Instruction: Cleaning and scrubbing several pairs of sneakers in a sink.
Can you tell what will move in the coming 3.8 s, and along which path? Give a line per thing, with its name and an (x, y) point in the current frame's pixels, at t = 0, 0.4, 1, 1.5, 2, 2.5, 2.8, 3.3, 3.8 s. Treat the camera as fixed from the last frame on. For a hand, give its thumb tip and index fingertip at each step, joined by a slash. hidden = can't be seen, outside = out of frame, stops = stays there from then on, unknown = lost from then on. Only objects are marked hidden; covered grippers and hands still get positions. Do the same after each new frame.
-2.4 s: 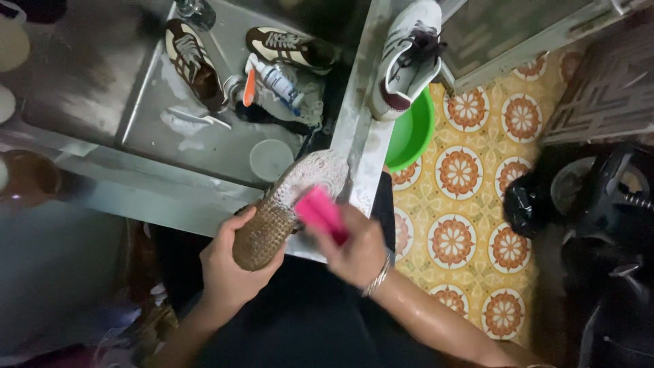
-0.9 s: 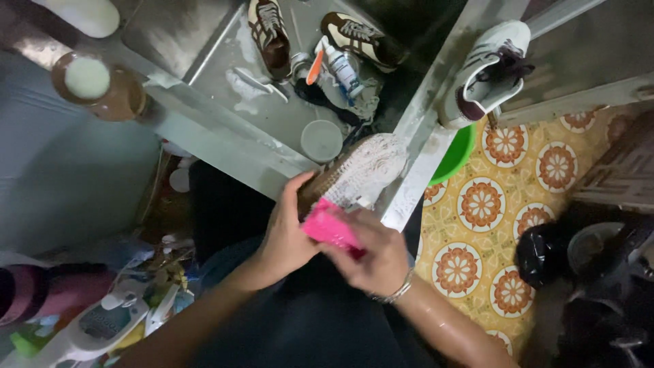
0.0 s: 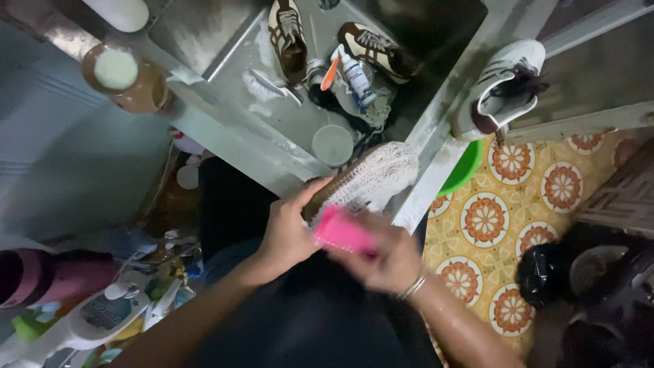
white sneaker with dark stripes and brown sole: (363, 182) (357, 188) (353, 190) (357, 188) (364, 182) (348, 189) (355, 184) (349, 188) (349, 191)
pink scrub brush: (343, 233) (373, 182) (373, 177) (357, 192) (324, 228) (391, 169) (412, 155) (405, 161) (376, 187)
left hand: (338, 214)/(331, 175) (337, 228)/(330, 177) (334, 230)/(326, 177) (335, 232)/(326, 177) (334, 229)/(328, 176) (333, 227)/(323, 182) stops
right hand: (333, 254)/(336, 224) (354, 206)/(361, 188) (364, 195)/(377, 182) (339, 227)/(349, 191) (334, 240)/(328, 221) (383, 181)/(394, 176) (399, 165)/(411, 163) (381, 182)/(385, 170) (368, 195)/(388, 170)

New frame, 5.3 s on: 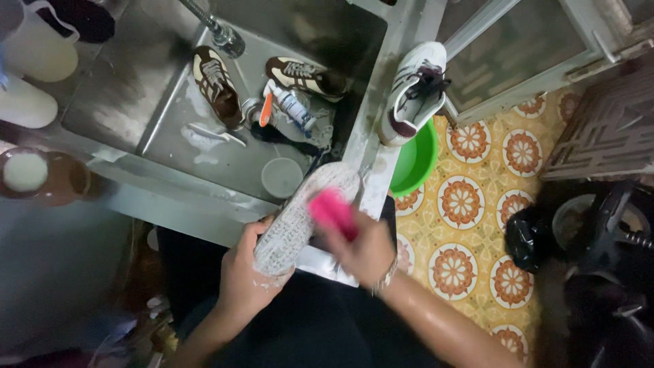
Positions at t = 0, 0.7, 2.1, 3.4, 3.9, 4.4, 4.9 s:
white sneaker with dark stripes and brown sole: (304, 216) (308, 214) (311, 207) (302, 220) (308, 210) (297, 222) (311, 200)
pink scrub brush: (333, 213) (338, 223) (291, 266) (320, 198) (292, 243) (309, 206) (271, 258)
right hand: (336, 211)/(346, 208) (321, 248)/(327, 225) (292, 281)/(290, 251) (315, 220)/(303, 198) (299, 259)/(281, 241) (307, 231)/(293, 213) (288, 263)/(267, 248)

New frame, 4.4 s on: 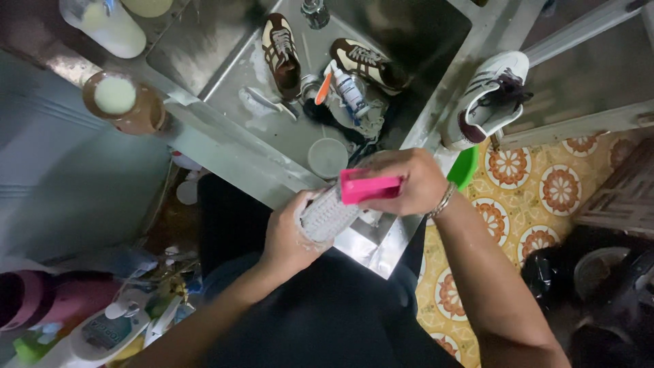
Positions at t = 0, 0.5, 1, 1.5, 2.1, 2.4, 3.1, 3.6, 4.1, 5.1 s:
white sneaker with dark stripes and brown sole: (345, 200) (364, 183) (345, 198) (352, 194) (347, 199) (348, 198) (347, 196) (351, 197) (358, 196) (362, 195)
pink scrub brush: (369, 187) (318, 227) (373, 198) (414, 166) (411, 166) (413, 159) (405, 182) (401, 200) (348, 231) (365, 217)
right hand: (359, 210)/(352, 189) (333, 236)/(318, 216) (370, 216)/(364, 197) (400, 176)/(406, 166) (387, 180)/(399, 171) (390, 174)/(406, 182) (399, 190)/(410, 198) (377, 217)/(385, 205) (351, 234)/(360, 219) (348, 244)/(352, 219)

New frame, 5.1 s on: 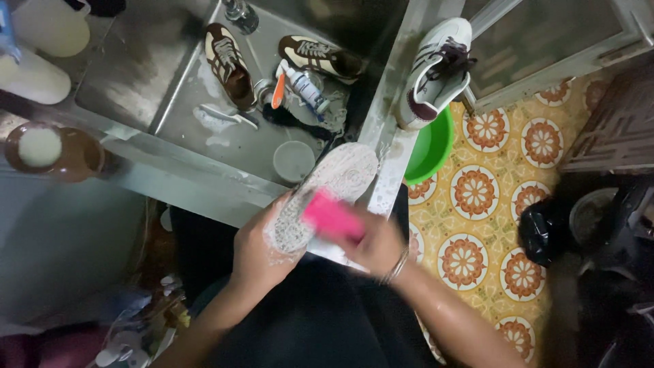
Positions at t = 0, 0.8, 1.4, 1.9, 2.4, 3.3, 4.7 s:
white sneaker with dark stripes and brown sole: (324, 196) (322, 192) (322, 193) (318, 196) (317, 197) (311, 200) (301, 83)
pink scrub brush: (332, 217) (309, 218) (310, 215) (369, 176) (332, 188) (328, 187) hidden
left hand: (308, 240)/(290, 190) (309, 237)/(291, 188) (308, 238)/(288, 189) (303, 239)/(289, 188) (302, 242)/(289, 190) (297, 241)/(283, 194) outside
right hand: (320, 248)/(320, 221) (313, 223)/(324, 204) (317, 216)/(326, 200) (346, 201)/(356, 202) (333, 185)/(337, 165) (332, 194)/(348, 194) (318, 52)/(323, 53)

